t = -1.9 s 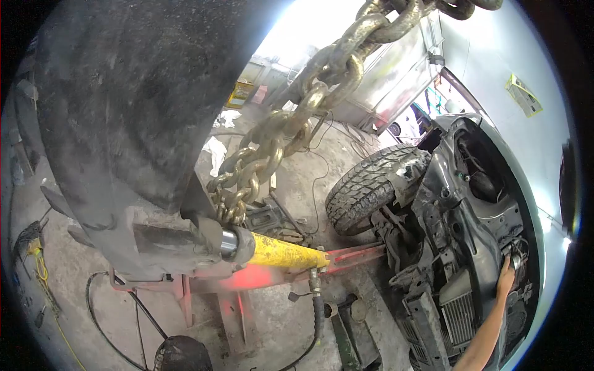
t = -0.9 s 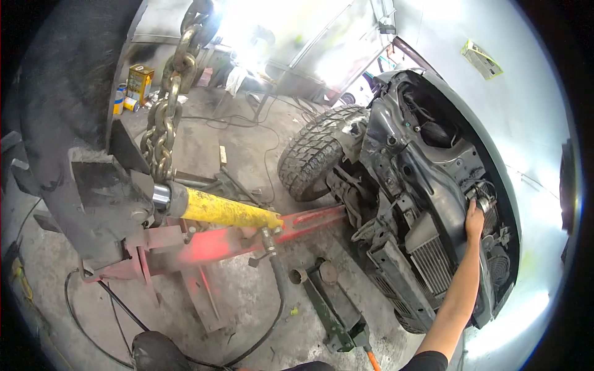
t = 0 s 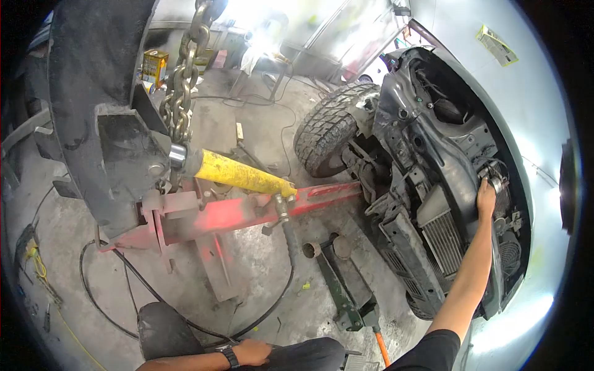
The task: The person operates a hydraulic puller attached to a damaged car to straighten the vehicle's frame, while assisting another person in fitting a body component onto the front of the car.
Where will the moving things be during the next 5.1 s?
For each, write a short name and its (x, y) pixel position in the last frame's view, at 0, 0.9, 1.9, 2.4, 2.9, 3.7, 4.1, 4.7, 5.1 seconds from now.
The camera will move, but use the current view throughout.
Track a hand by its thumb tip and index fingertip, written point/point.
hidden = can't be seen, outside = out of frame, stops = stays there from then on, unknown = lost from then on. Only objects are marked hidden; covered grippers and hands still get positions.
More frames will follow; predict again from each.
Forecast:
long L-shaped hex key: hidden hidden hidden (348, 303) (321, 306) (294, 308) (272, 295) (263, 271) (265, 266)
left hand: (268, 361)/(263, 352) (271, 364)/(264, 355) (283, 363)/(281, 351) (458, 323)/(454, 271) (440, 363)/(446, 307) (318, 335)/(314, 306) (296, 318)/(292, 308) (291, 290)/(289, 283) (291, 282)/(290, 277)
right hand: (485, 178)/(483, 186) (485, 178)/(483, 187) (485, 178)/(485, 187) (484, 176)/(483, 183) (484, 177)/(482, 180) (484, 174)/(484, 176) (489, 180)/(485, 177) (479, 172)/(479, 172) (475, 171)/(477, 169)

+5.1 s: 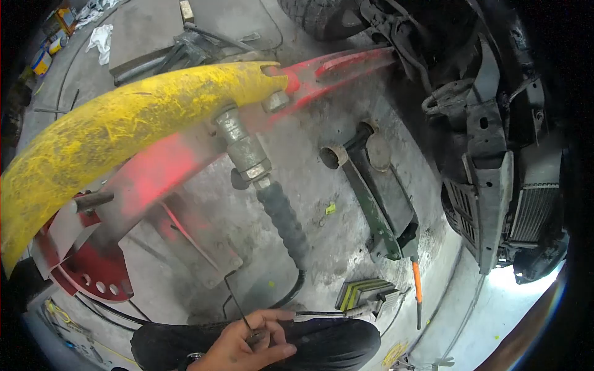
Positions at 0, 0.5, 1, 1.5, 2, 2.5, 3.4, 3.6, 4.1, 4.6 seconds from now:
long L-shaped hex key: (239, 309) (244, 314) (248, 333) outside outside stops
left hand: (293, 350)/(293, 319) (296, 350)/(296, 317) outside/(309, 355) outside outside outside outside stops

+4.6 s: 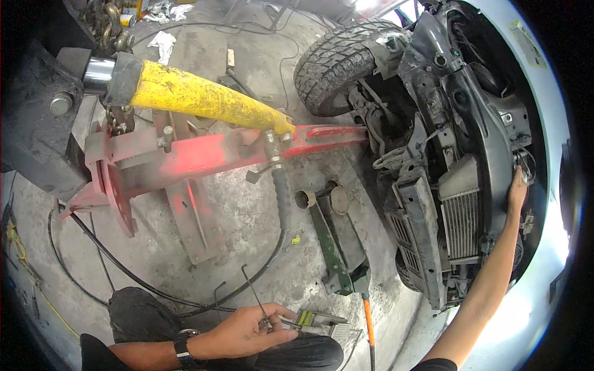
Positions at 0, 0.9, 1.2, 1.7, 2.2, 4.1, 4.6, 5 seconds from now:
long L-shaped hex key: (256, 295) (256, 294) (257, 295) (261, 300) (264, 305) hidden (262, 301) (257, 299)

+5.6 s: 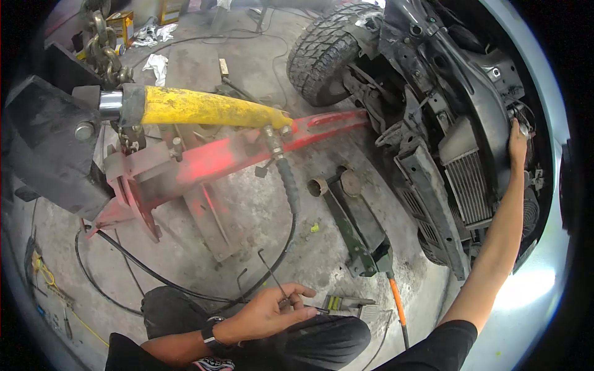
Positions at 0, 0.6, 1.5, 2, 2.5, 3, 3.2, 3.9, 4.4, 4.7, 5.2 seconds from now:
long L-shaped hex key: (273, 275) (273, 275) (273, 276) (285, 282) (292, 285) (297, 286) (302, 288) (281, 279) stops
left hand: (312, 314)/(314, 300) (312, 314)/(313, 299) (314, 313)/(314, 299) (320, 314)/(321, 301) (329, 316)/(327, 301) (328, 313)/(330, 299) (326, 312)/(330, 298) (315, 310)/(317, 296) stops

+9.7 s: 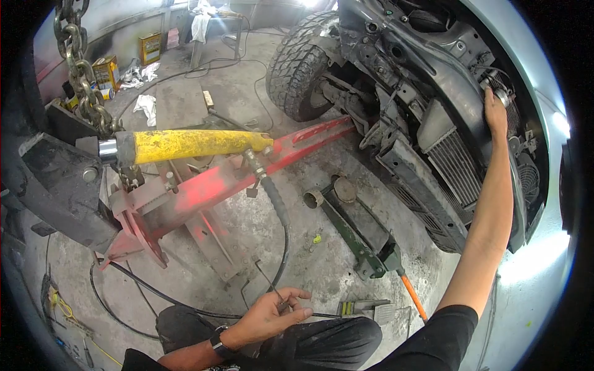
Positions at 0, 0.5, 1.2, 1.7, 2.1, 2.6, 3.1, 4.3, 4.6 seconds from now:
left hand: (307, 313)/(309, 300) (308, 313)/(309, 300) (302, 312)/(303, 298) (306, 312)/(301, 302) (297, 307)/(288, 296) (304, 320)/(296, 305) stops

